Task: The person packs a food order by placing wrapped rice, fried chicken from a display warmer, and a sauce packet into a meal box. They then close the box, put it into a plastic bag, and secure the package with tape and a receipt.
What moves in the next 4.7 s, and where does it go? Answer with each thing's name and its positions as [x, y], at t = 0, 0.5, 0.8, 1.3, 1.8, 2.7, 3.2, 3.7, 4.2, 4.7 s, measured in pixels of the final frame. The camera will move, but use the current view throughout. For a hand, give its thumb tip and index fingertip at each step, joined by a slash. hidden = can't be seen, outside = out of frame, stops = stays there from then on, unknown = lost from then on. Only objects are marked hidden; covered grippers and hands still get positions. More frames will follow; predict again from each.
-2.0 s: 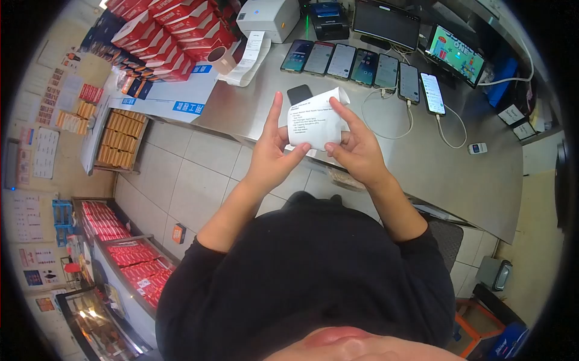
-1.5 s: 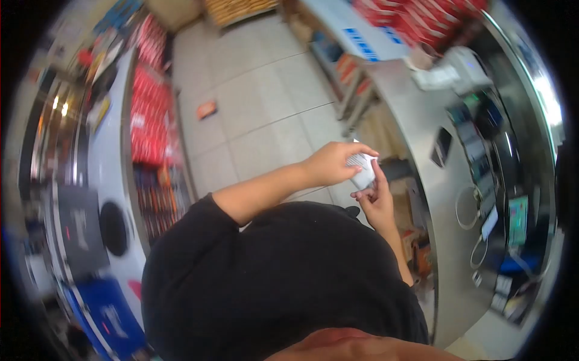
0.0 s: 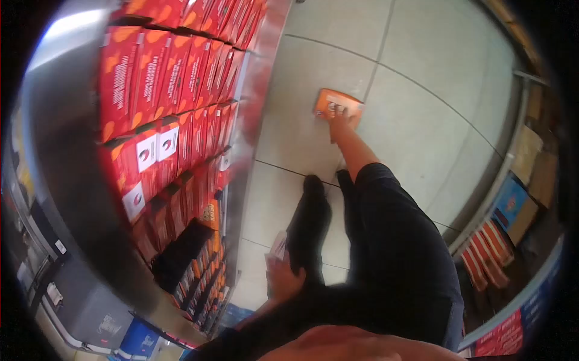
white paper order receipt: [278, 246] [271, 229] [300, 233] [298, 236] [377, 232] [547, 253] hidden hidden outside outside
orange Mang Katsu box: [338, 106] [337, 97] [338, 100] [355, 122] [498, 317] [524, 315] stops
red and white meal box: hidden hidden hidden hidden hidden hidden hidden hidden [76, 191] [109, 271]
left hand: [302, 271]/[284, 251] [291, 250]/[279, 232] [314, 261]/[304, 241] [310, 259]/[304, 241] [381, 242]/[367, 224] [545, 262]/[543, 250] unknown
right hand: [333, 143]/[327, 110] [340, 116]/[336, 96] [349, 130]/[350, 101] [359, 147]/[369, 120] [476, 340]/[495, 337] unknown

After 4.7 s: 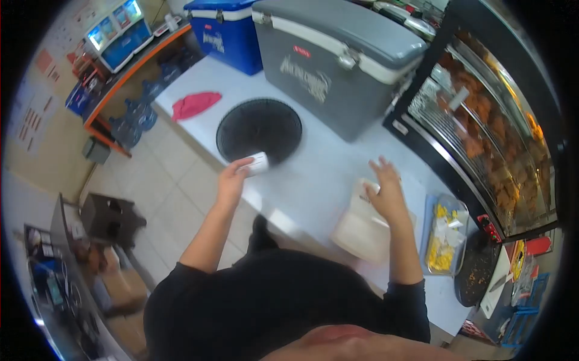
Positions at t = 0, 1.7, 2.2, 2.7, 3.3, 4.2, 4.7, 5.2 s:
white paper order receipt: [256, 163] hidden outside [316, 231] [413, 302] [475, 341] [505, 313] [514, 319]
red and white meal box: [369, 226] [369, 226] [369, 226] [366, 220] [371, 334] [484, 341] [506, 303] [506, 303]
white wrapped rice portion: hidden hidden [362, 57] [354, 281] outside [481, 346] [505, 309] [505, 309]

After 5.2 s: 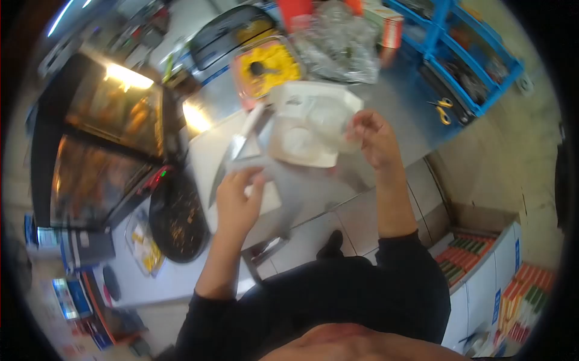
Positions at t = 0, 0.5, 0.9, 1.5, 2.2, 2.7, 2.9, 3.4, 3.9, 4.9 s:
white paper order receipt: [253, 189] [201, 327] [153, 354] [113, 303] [95, 290] [88, 278] [89, 271] [91, 260] [86, 231] [127, 274]
sliding glass warmer door: hidden [94, 199] [94, 199] [94, 199] [94, 199] [94, 199] [94, 199] [94, 199] [87, 207] [79, 209]
left hand: [261, 180]/[259, 173] [186, 315]/[188, 314] [155, 354]/[158, 355] [123, 304]/[121, 306] [99, 296]/[91, 285] [93, 286]/[83, 271] [93, 279]/[84, 264] [95, 266]/[86, 254] [85, 232]/[77, 227] [128, 280]/[127, 279]
right hand: [359, 131]/[356, 124] [197, 319]/[193, 317] [166, 331]/[167, 330] [117, 291]/[116, 287] [96, 267]/[94, 260] [108, 270]/[108, 259] [108, 268]/[110, 258] [131, 256]/[131, 250] [111, 254]/[112, 251] [70, 204]/[70, 198]

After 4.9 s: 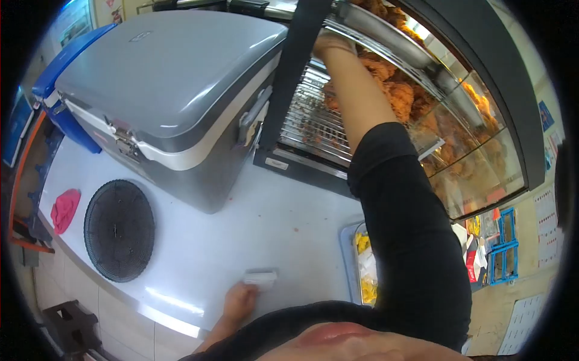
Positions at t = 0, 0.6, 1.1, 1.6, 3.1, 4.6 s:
white paper order receipt: [261, 279] [261, 277] [404, 209] [409, 121] [495, 263] [483, 269]
sliding glass warmer door: [461, 162] [461, 162] [461, 162] [436, 172] hidden hidden
fried chicken piece: hidden [324, 39] [452, 274] [449, 347] [480, 271] [499, 271]
left hand: [252, 290]/[252, 288] [254, 290]/[255, 288] [388, 204]/[390, 192] [397, 127]/[400, 119] [492, 271]/[496, 256] [484, 274]/[481, 273]
right hand: [320, 43]/[320, 39] [328, 58]/[321, 44] [432, 267]/[449, 254] [440, 349]/[451, 344] [474, 268]/[474, 265] [522, 263]/[522, 263]

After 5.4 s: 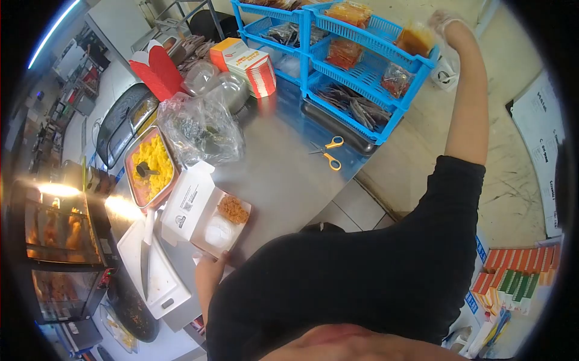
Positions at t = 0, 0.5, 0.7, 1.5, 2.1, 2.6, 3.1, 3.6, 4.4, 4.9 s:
white paper order receipt: [199, 259] [199, 229] [195, 245] [147, 242] [272, 299] outside outside outside stops
red and white meal box: [208, 215] [211, 185] [208, 185] [218, 178] [350, 312] outside outside outside stops
white wrapped rice portion: [219, 233] [219, 233] [219, 233] [223, 192] [323, 293] outside outside outside stops
fried chicken piece: [233, 210] [233, 210] [236, 202] [243, 182] [344, 321] outside outside outside stops
orange-brown sauce packet: [415, 41] [241, 143] [223, 200] [229, 202] [316, 307] outside outside outside stops
left hand: [225, 253]/[218, 262] [213, 219]/[211, 229] [201, 235]/[200, 238] [155, 244]/[141, 245] [263, 299]/[268, 283] outside outside outside stops
right hand: [431, 24]/[434, 23] [235, 131]/[235, 131] [214, 191]/[213, 190] [259, 188]/[262, 189] [348, 347]/[346, 341] outside outside outside outside outside

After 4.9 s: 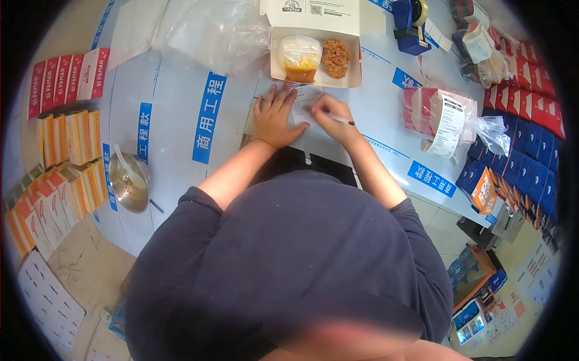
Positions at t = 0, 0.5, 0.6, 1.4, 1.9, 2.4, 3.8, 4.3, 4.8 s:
white paper order receipt: [306, 104] [310, 105] [310, 105] [301, 69] stops
red and white meal box: [314, 43] [314, 43] [314, 43] [342, 98] [340, 118] [336, 110] [326, 112] [326, 112] [362, 76]
white wrapped rice portion: [300, 51] [300, 51] [300, 51] [330, 114] [325, 125] hidden hidden hidden hidden
fried chicken piece: [336, 58] [336, 58] [336, 58] [359, 130] [358, 141] hidden hidden hidden hidden
orange-brown sauce packet: [300, 69] [300, 69] [300, 69] [323, 134] [322, 135] hidden hidden hidden hidden
black and clear pen: [337, 118] [380, 81] [387, 65] [373, 43] stops
strip of clear tape: hidden hidden hidden hidden hidden hidden [419, 39] [417, 58] [405, 100]
left hand: [304, 125]/[295, 93] [304, 126]/[297, 95] [304, 126]/[298, 96] [305, 60]/[307, 52] [303, 96]/[297, 87] [318, 134]/[345, 117] [422, 48]/[417, 37] [380, 107]/[402, 82] [358, 112]/[373, 76]
right hand: [312, 112]/[315, 110] [387, 74]/[393, 64] [373, 71]/[374, 66] [398, 98]/[406, 94] [397, 127]/[388, 127] [352, 150]/[352, 129] [418, 36]/[417, 38] [410, 57]/[410, 63] [403, 102]/[398, 108]

